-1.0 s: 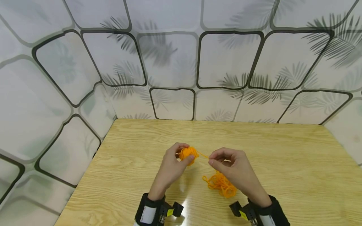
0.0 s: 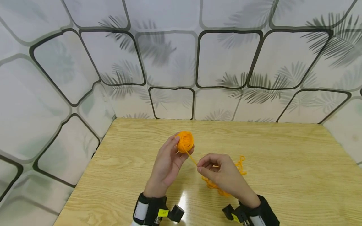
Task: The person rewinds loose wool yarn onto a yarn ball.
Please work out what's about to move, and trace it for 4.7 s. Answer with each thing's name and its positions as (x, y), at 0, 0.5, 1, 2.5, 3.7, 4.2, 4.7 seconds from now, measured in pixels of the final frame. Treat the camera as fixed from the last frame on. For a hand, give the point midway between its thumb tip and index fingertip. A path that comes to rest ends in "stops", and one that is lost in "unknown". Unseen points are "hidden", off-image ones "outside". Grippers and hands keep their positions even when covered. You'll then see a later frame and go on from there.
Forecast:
orange yarn ball: (185, 142) (190, 151) (203, 166) (188, 153) (195, 151) (204, 161) (199, 159)
left hand: (181, 135) (191, 142) (205, 158) (192, 147) (195, 144) (208, 158) (207, 158)
right hand: (197, 167) (205, 161) (213, 155) (204, 162) (200, 163) (211, 153) (212, 153)

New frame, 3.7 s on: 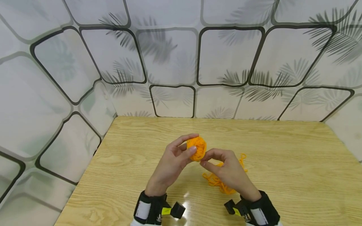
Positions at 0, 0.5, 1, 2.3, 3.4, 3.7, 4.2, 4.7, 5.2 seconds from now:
orange yarn ball: (196, 149) (204, 159) (200, 157) (201, 164) (190, 146) (184, 141) (191, 147) (204, 167) (199, 166)
loose tangle of orange yarn: (222, 181) (223, 180) (223, 180) (223, 179) (213, 175) (212, 173) (217, 181) (220, 180) (220, 180)
left hand: (196, 142) (208, 156) (208, 156) (204, 159) (190, 140) (183, 134) (189, 138) (205, 161) (205, 156)
right hand: (201, 161) (212, 151) (213, 151) (214, 149) (198, 160) (195, 163) (204, 156) (213, 152) (212, 153)

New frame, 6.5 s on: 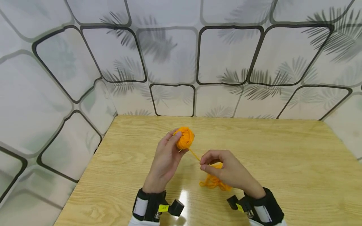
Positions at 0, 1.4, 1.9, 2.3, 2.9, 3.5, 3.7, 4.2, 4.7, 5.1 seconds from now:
orange yarn ball: (184, 138) (189, 141) (188, 141) (206, 163) (193, 145) (194, 144) (195, 144) (192, 140) (190, 140) (207, 159)
loose tangle of orange yarn: (215, 180) (210, 180) (214, 181) (220, 178) (216, 181) (214, 181) (214, 181) (207, 183) (207, 182) (210, 178)
left hand: (183, 131) (188, 135) (187, 134) (207, 156) (193, 140) (195, 139) (195, 139) (191, 135) (187, 133) (208, 152)
right hand: (201, 165) (195, 164) (199, 160) (211, 150) (205, 155) (203, 158) (202, 158) (198, 162) (202, 156) (210, 151)

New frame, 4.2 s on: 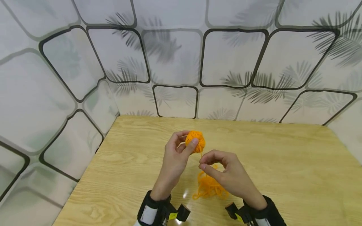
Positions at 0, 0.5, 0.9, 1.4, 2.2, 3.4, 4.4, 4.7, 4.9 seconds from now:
orange yarn ball: (195, 142) (192, 141) (209, 161) (205, 169) (191, 140) (202, 165) (188, 141) (194, 144) (202, 153)
loose tangle of orange yarn: (209, 185) (209, 184) (212, 181) (217, 182) (210, 179) (218, 177) (205, 178) (208, 179) (211, 179)
left hand: (193, 136) (190, 135) (211, 154) (211, 164) (187, 134) (207, 158) (185, 133) (191, 137) (200, 144)
right hand: (200, 164) (205, 158) (213, 153) (214, 156) (200, 170) (214, 154) (196, 167) (199, 164) (203, 160)

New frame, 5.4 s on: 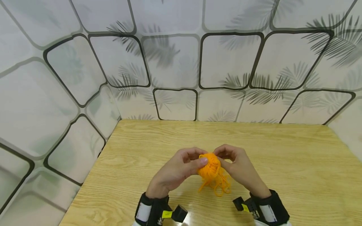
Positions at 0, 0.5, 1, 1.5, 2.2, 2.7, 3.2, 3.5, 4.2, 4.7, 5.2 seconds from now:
orange yarn ball: (209, 166) (205, 168) (195, 150) (193, 144) (213, 171) (199, 168) (192, 153) (204, 173) (189, 146) (198, 132) (199, 131)
loose tangle of orange yarn: (217, 181) (218, 180) (213, 179) (212, 182) (219, 183) (218, 184) (215, 184) (218, 184) (216, 179) (214, 172) (212, 182)
left hand: (208, 158) (207, 162) (196, 144) (189, 136) (213, 163) (205, 163) (190, 149) (202, 166) (194, 146) (197, 127) (197, 124)
right hand: (212, 156) (212, 156) (204, 161) (203, 163) (213, 160) (209, 164) (206, 173) (208, 167) (206, 158) (205, 148) (203, 165)

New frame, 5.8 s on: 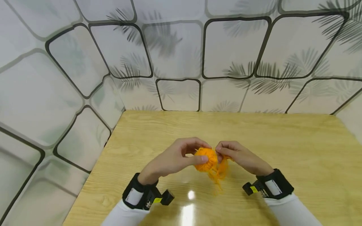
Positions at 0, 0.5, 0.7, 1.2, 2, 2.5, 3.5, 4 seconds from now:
orange yarn ball: (206, 160) (200, 151) (198, 143) (197, 135) (206, 162) (193, 133) (203, 128) (212, 152)
loose tangle of orange yarn: (219, 170) (219, 169) (217, 172) (216, 168) (219, 161) (218, 162) (218, 159) (221, 160)
left hand: (208, 153) (205, 148) (201, 138) (195, 129) (210, 157) (196, 127) (199, 121) (216, 147)
right hand: (218, 152) (214, 151) (209, 156) (204, 168) (213, 139) (208, 143) (209, 138) (213, 137)

